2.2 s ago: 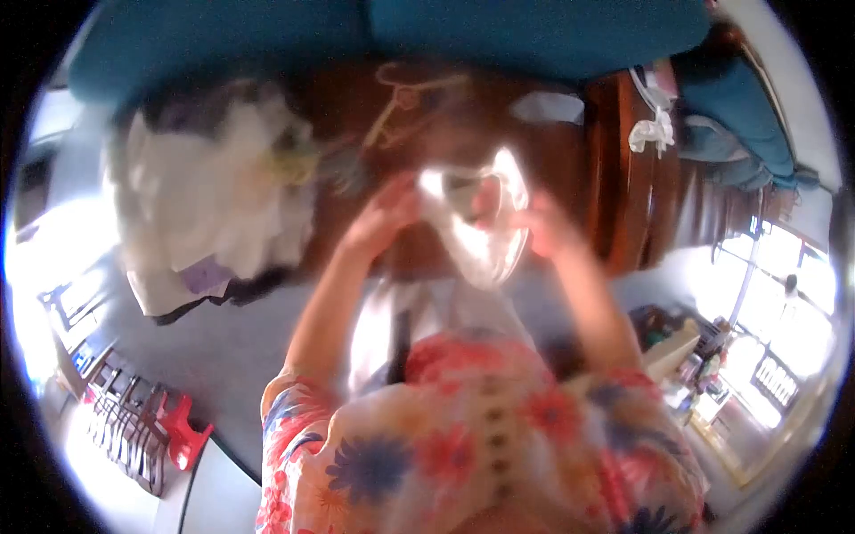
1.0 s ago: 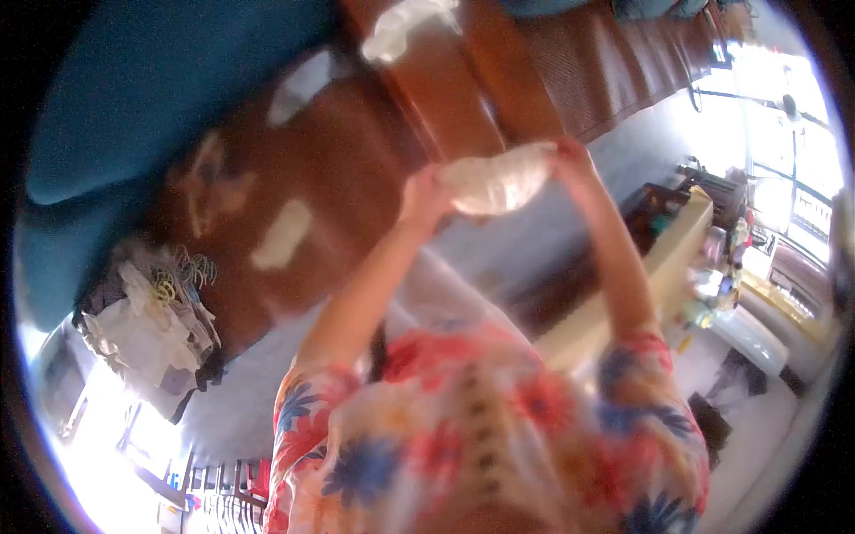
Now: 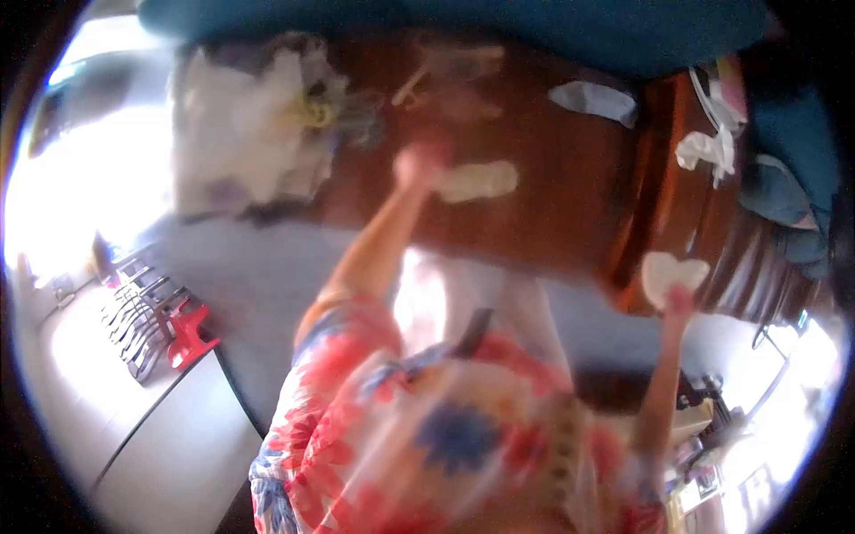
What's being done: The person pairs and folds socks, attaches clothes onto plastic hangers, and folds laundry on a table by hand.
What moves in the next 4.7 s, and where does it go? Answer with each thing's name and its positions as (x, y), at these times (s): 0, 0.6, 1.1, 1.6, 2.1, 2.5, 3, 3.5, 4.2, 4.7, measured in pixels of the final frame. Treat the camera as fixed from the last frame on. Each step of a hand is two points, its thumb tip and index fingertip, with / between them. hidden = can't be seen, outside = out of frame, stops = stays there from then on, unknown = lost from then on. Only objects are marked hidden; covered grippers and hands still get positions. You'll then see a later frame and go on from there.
white underwear: hidden (310, 145) (290, 119) (290, 88) (304, 108) (350, 125) (369, 117) (382, 188) (466, 179) (522, 167)
yellow plastic hanger: (307, 113) (307, 113) (290, 103) (319, 98) (343, 104) (400, 118) (436, 128) (365, 142) (398, 225) (451, 261)
off-white frilly garment: (240, 127) (240, 127) (231, 115) (241, 118) (256, 131) (305, 119) (295, 118) stops
left hand: (431, 153)/(434, 147) (300, 135)/(298, 138) (267, 130)/(267, 134) (286, 134)/(288, 136) (301, 144)/(304, 142) (263, 130)/(265, 125) (351, 136)/(368, 130) (389, 164)/(408, 140) (350, 173)/(356, 168) (414, 202)/(427, 198)
right hand: (666, 292)/(673, 283) (486, 228)/(488, 220) (392, 171)/(392, 162) (291, 118)/(299, 98) (301, 124)/(309, 116) (354, 133)/(363, 128) (383, 140)/(389, 138) (411, 186)/(405, 183) (557, 150)/(506, 158) (554, 150)/(552, 134)

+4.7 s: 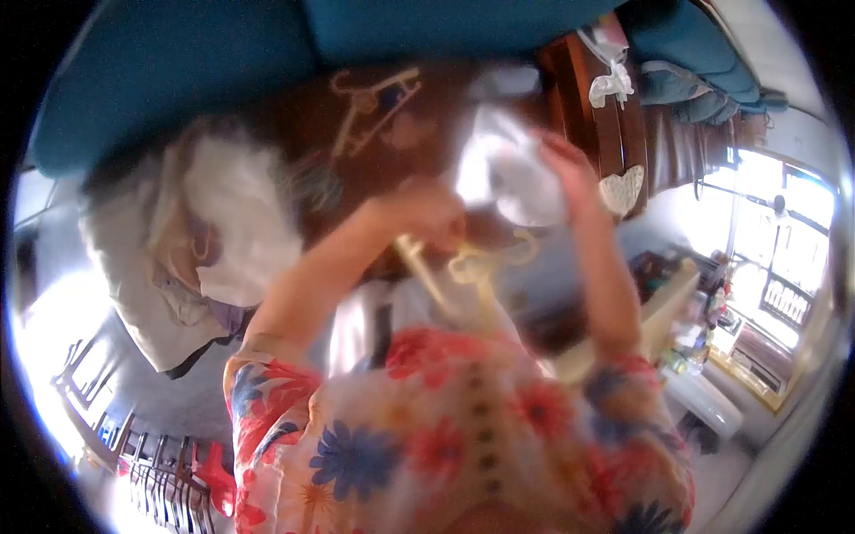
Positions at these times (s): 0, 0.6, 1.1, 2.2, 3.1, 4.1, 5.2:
white underwear: (510, 171) (502, 187) (491, 203) (551, 217) (689, 219) (647, 193) (604, 208)
yellow plastic hanger: (465, 271) (385, 90) (380, 118) stops
left hand: (448, 239)/(451, 230) (427, 124)/(416, 117) (416, 182)/(429, 177) (450, 192)/(458, 155) (561, 190)/(559, 163) (567, 199)/(559, 190) (283, 246)/(284, 249)
right hand: (539, 150)/(528, 137) (540, 214)/(533, 210) (517, 249)/(514, 234) (516, 245)/(515, 237) (630, 217)/(624, 207) (649, 185)/(649, 176) (495, 244)/(493, 237)

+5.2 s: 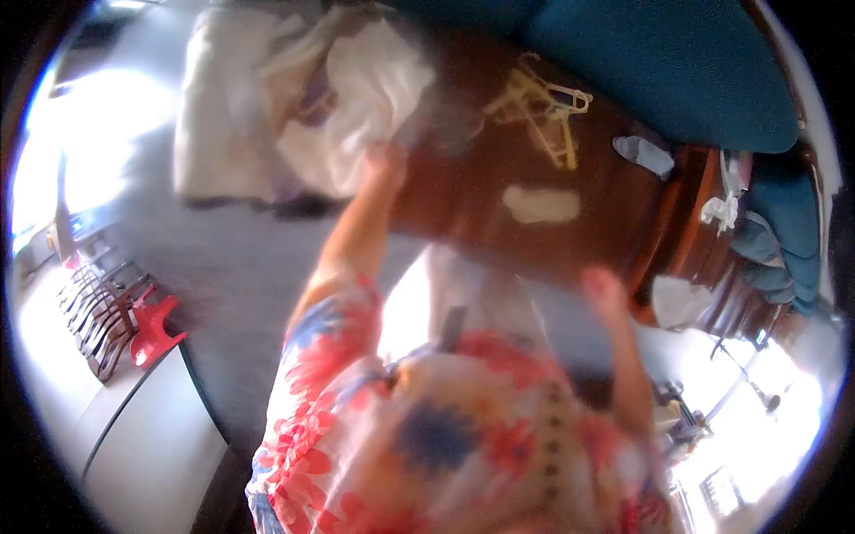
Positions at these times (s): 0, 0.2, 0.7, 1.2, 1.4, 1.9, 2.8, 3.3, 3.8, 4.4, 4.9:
pale peach plastic hanger: hidden hidden hidden hidden hidden hidden (538, 208) (557, 190) (593, 212) (567, 231) (547, 246)
off-white frilly garment: (367, 107) (360, 98) (342, 92) (338, 105) (354, 101) (362, 100) (432, 161) (496, 173) (502, 193) (450, 173) (442, 165)
left hand: (398, 158)/(393, 162) (390, 155)/(388, 154) (336, 111)/(327, 81) (303, 106)/(295, 109) (306, 119)/(283, 107) (325, 126)/(304, 116) (516, 252)/(528, 212) (503, 143)/(535, 104) (427, 116)/(432, 118) (479, 160)/(477, 137) (483, 219)/(484, 220)
right hand: (588, 281)/(588, 273) (585, 277)/(585, 269) (581, 284)/(580, 277) (573, 284)/(572, 277) (566, 283)/(566, 275) (557, 268)/(556, 260) (531, 166)/(527, 158) (557, 206)/(550, 205) (603, 240)/(589, 225) (603, 242)/(590, 257) (573, 277)/(570, 265)

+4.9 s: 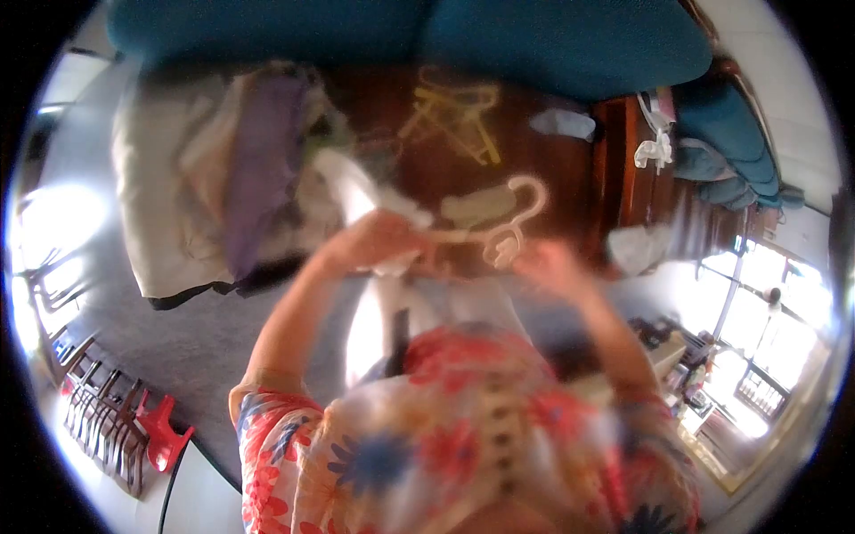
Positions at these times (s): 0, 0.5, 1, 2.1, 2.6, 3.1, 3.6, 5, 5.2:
pale peach plastic hanger: (488, 243) (509, 202) (441, 116) (455, 158) stops
off-white frilly garment: (367, 207) (356, 240) (379, 250) (712, 316) (682, 305) (666, 295) (625, 256) (478, 229) (477, 233)
left hand: (419, 240)/(422, 240) (374, 221)/(379, 215) (386, 203)/(406, 190) (593, 226)/(590, 212) (543, 225)/(564, 232) (519, 234)/(531, 184) (497, 181)/(509, 168) (431, 280)/(436, 274) (429, 276)/(432, 263)
right hand: (517, 263)/(513, 252) (544, 223)/(538, 224) (473, 166)/(465, 126) (792, 333)/(799, 303) (794, 342)/(800, 321) (774, 325)/(769, 303) (724, 286)/(721, 277) (439, 219)/(436, 210) (459, 209)/(455, 200)

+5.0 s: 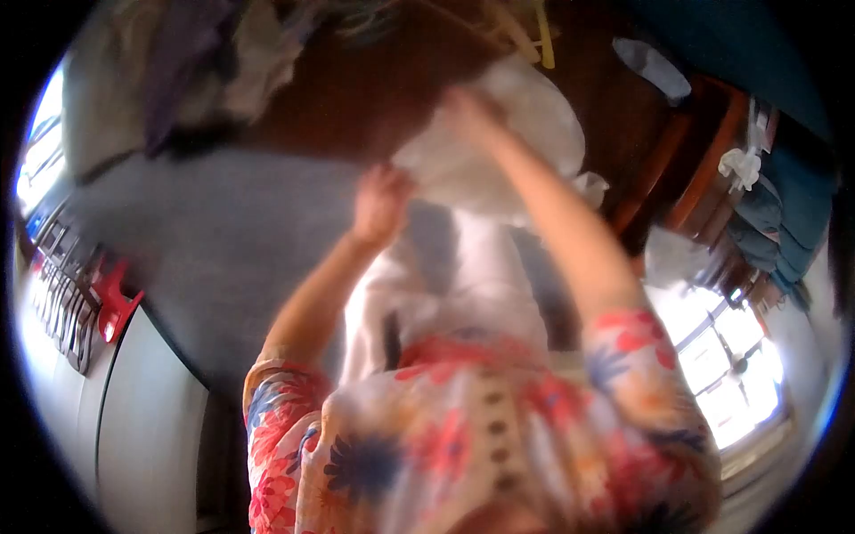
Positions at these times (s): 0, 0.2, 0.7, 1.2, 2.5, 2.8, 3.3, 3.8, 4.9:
off-white frilly garment: (497, 147) (494, 152) (530, 150) (533, 149) (580, 172) (645, 236) (674, 276) (677, 278) (655, 254)
left hand: (402, 196)/(412, 190) (401, 190)/(412, 172) (446, 150)/(445, 138) (447, 138)/(450, 130) (567, 196)/(600, 170) (587, 192)/(598, 171) (668, 274)/(660, 266) (680, 279)/(690, 275) (597, 165)/(611, 150)
right hand: (446, 113)/(446, 99) (479, 108)/(479, 94) (626, 129)/(623, 121) (634, 117)/(630, 112) (630, 239)/(630, 231) (704, 302)/(702, 291) (697, 293)/(704, 288) (698, 289)/(699, 277) (728, 303)/(729, 288)

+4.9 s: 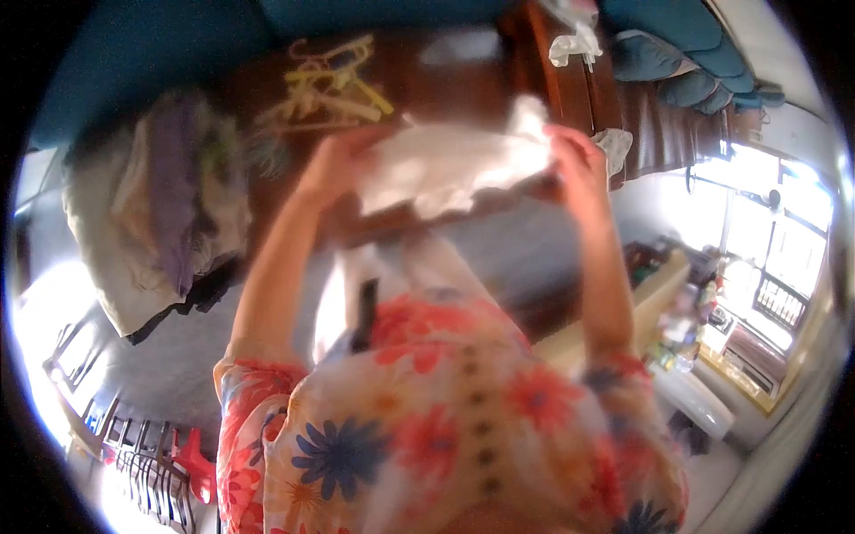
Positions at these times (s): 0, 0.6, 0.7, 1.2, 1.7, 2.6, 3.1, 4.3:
off-white frilly garment: (454, 163) (458, 148) (458, 146) (445, 144) (435, 150) (447, 159) (449, 160) (436, 158)
left hand: (381, 153)/(390, 139) (461, 173)/(466, 159) (465, 166)/(464, 154) (463, 169)/(463, 153) (449, 162)/(449, 151) (384, 151)/(388, 139) (365, 167)/(376, 157) (452, 202)/(464, 191)
right hand: (555, 137)/(548, 128) (509, 145)/(499, 137) (504, 148)/(494, 140) (485, 163)/(477, 139) (473, 160)/(473, 151) (517, 149)/(524, 120) (525, 149)/(532, 123) (479, 165)/(473, 155)

